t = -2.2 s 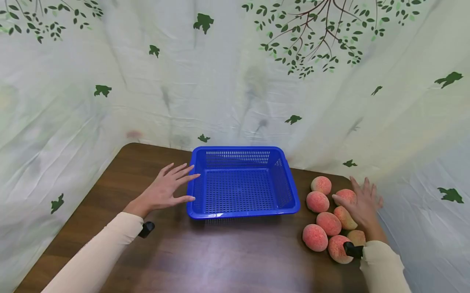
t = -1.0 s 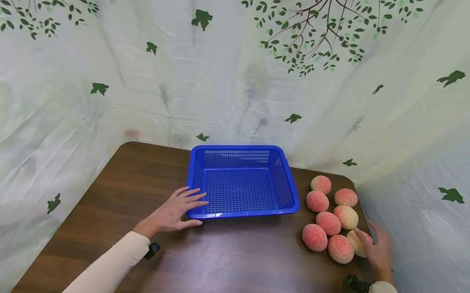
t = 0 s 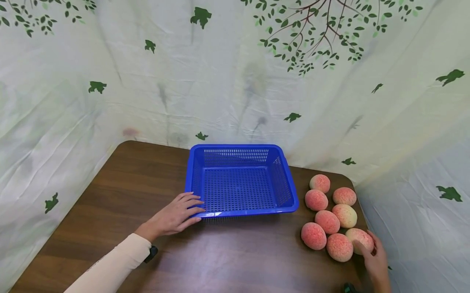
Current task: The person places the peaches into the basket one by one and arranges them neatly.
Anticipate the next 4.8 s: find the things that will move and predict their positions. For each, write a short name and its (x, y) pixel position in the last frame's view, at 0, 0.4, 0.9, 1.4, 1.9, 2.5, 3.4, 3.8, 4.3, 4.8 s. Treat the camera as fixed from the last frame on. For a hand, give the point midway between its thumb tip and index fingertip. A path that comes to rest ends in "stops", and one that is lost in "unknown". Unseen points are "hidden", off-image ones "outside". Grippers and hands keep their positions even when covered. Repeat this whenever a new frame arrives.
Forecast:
pale pink and cream peach: (359, 241) (359, 241) (359, 240) (360, 240) (364, 240) (365, 227) (314, 185) (291, 172) (266, 163) (246, 158)
right hand: (357, 233) (355, 234) (356, 235) (358, 235) (361, 236) (361, 222) (311, 182) (288, 170) (262, 160) (242, 155)

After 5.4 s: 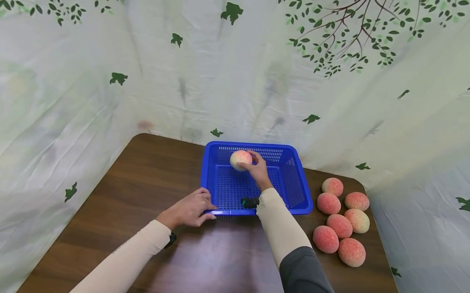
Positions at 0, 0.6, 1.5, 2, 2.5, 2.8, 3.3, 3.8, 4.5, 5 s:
pale pink and cream peach: (241, 160) (227, 165) stops
right hand: (235, 158) (219, 163) (223, 160) (244, 156) (270, 157) (290, 163) (324, 177) (352, 202) (356, 225) (346, 237)

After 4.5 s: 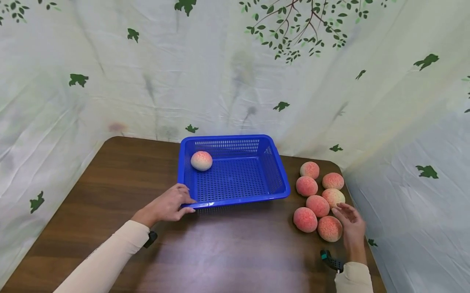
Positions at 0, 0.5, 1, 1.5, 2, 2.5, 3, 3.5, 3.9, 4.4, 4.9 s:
orange-pink peach: (330, 230) (329, 228) (329, 228) (334, 228) (336, 221) (328, 209) (316, 196) (295, 177) (273, 165) (253, 156) (237, 153)
right hand: (330, 205) (323, 217) (322, 222) (329, 221) (332, 213) (325, 202) (312, 189) (290, 171) (268, 160) (246, 152) (232, 149)

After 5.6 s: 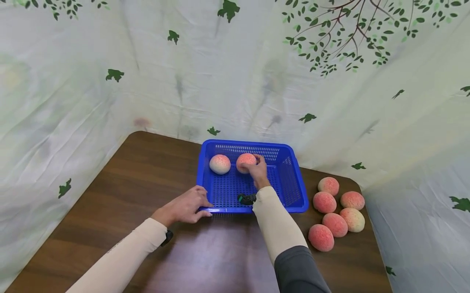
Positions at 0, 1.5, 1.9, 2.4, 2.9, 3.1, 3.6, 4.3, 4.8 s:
right hand: (240, 160) (246, 155) (256, 154) (275, 159) (300, 170) (308, 177) (326, 198) (323, 223) (316, 228)

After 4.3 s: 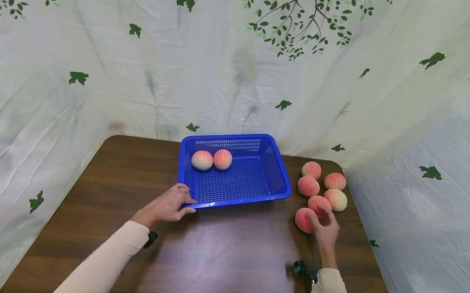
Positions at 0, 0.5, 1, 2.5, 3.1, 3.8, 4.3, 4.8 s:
reddish-pink peach: (306, 220) (307, 220) (307, 219) (308, 193) (296, 173) (275, 150) (260, 146) (249, 153)
right hand: (306, 208) (301, 214) (299, 215) (304, 189) (292, 168) (271, 146) (256, 142) (245, 149)

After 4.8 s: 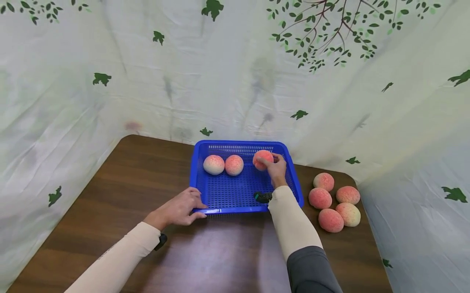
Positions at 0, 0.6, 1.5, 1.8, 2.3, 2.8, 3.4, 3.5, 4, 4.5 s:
reddish-pink peach: (263, 160) (256, 164) stops
right hand: (258, 155) (250, 160) (247, 160) (247, 160) (257, 154) (266, 154) (286, 159) (289, 160) (307, 169) (325, 182)

